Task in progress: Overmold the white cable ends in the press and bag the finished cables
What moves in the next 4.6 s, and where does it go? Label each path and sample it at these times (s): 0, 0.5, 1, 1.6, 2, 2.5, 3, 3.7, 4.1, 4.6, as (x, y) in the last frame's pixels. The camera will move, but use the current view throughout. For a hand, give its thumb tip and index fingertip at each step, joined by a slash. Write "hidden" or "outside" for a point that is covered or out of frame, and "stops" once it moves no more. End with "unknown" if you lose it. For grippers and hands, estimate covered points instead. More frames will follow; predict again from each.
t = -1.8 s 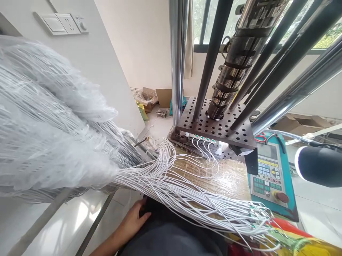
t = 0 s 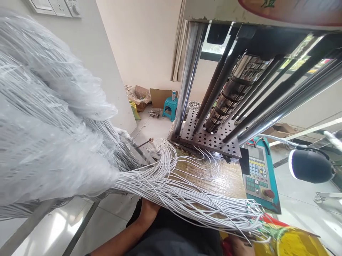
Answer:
large bundle of white cables: (206, 205) (206, 205) (206, 205) (209, 206) (215, 208) (211, 199) (215, 205) (205, 199) (221, 208) (221, 208)
dark metal fixture bar: hidden hidden hidden hidden hidden hidden hidden (218, 161) (218, 160) (221, 173)
left hand: (165, 200)/(159, 188) (166, 199)/(161, 191) (161, 214)/(160, 209) (175, 207)/(177, 199) (183, 203)/(184, 196) (179, 196)/(179, 197) (198, 218)/(196, 214) (209, 227)/(205, 223) (208, 230)/(201, 220) (214, 209)/(212, 203)

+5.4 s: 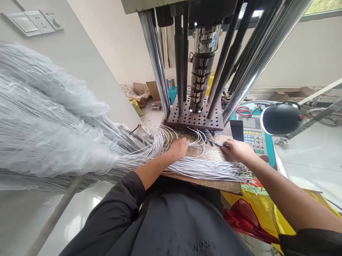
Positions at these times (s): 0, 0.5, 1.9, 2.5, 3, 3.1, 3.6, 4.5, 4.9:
large bundle of white cables: (200, 169) (194, 167) (198, 170) (197, 170) (198, 169) (198, 171) (215, 174) stops
small bunch of white cables with green connectors: hidden hidden (203, 156) (197, 148) (203, 146) (204, 153) (210, 152) (221, 144) (243, 157)
left hand: (185, 145)/(186, 146) (181, 147)/(182, 148) (208, 158)/(202, 160) (199, 151)/(190, 153) (204, 155)/(196, 156) (205, 153)/(199, 154) (217, 162)/(207, 162) (228, 144)/(221, 148) (254, 164)/(242, 167)
right hand: (222, 146)/(224, 146) (213, 169)/(209, 163) (219, 169)/(229, 156) (226, 172)/(247, 163) (239, 173)/(250, 165) (242, 176)/(257, 168) (214, 155)/(209, 151) (214, 172)/(212, 154) (261, 164)/(254, 150)

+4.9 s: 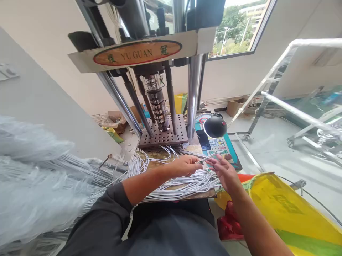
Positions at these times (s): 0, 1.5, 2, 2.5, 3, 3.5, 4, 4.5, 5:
small bunch of white cables with green connectors: (202, 161) (196, 164) (198, 158) (198, 168) (194, 159) (198, 165) (199, 163) (196, 157) (202, 166)
left hand: (206, 165)/(202, 170) (196, 167)/(194, 170) (203, 163)/(200, 161) (198, 175)/(196, 174) (197, 166)/(193, 167) (200, 171)/(195, 172) (200, 168)/(194, 170) (199, 160)/(193, 164) (207, 168)/(201, 173)
right hand: (216, 163)/(211, 152) (229, 176)/(232, 166) (202, 165)/(199, 159) (217, 171)/(220, 163) (215, 167)/(213, 157) (213, 172)/(206, 167) (212, 166)/(208, 162) (215, 170)/(210, 164) (207, 158)/(203, 157)

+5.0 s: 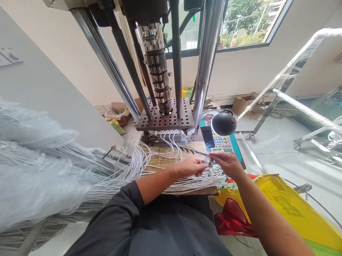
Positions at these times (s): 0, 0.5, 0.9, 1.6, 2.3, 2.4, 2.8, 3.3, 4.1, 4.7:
small bunch of white cables with green connectors: (206, 163) (204, 166) (193, 157) (193, 161) stops
left hand: (210, 166)/(204, 171) (210, 168)/(202, 177) (199, 154)/(196, 158) (193, 162)/(194, 163) stops
right hand: (212, 156)/(207, 155) (207, 161)/(201, 150) (202, 151)/(198, 147) (196, 157)/(191, 151) (197, 160)/(191, 151) (196, 159)/(191, 151) stops

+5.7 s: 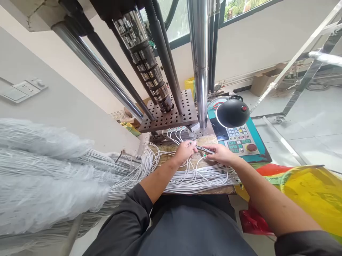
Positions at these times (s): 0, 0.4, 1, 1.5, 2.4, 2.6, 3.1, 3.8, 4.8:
small bunch of white cables with green connectors: (197, 154) (198, 156) (198, 155) (198, 156) (206, 158) (207, 158) (205, 159) stops
left hand: (196, 143)/(198, 145) (200, 155)/(197, 159) (200, 154)/(197, 160) (198, 153)/(196, 160) (207, 154)/(204, 161) (208, 154)/(205, 162) (204, 153)/(203, 159) (205, 155)/(203, 159) (201, 153)/(201, 157)
right hand: (207, 157)/(200, 148) (207, 157)/(200, 148) (207, 156)/(200, 149) (206, 156)/(200, 149) (214, 157)/(209, 149) (215, 158)/(210, 149) (217, 161)/(216, 151) stops

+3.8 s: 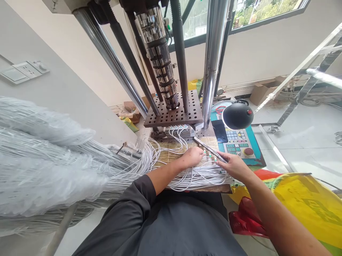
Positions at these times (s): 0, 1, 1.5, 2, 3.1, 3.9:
left hand: (205, 154)/(202, 158) (202, 152)/(201, 156) (198, 149)/(198, 153) (198, 150)/(199, 153) (190, 145)/(190, 144) (181, 132)/(180, 134)
right hand: (216, 161)/(215, 151) (216, 161)/(214, 151) (216, 161)/(214, 151) (216, 161)/(214, 152) (215, 163)/(214, 153) (176, 126)/(177, 121)

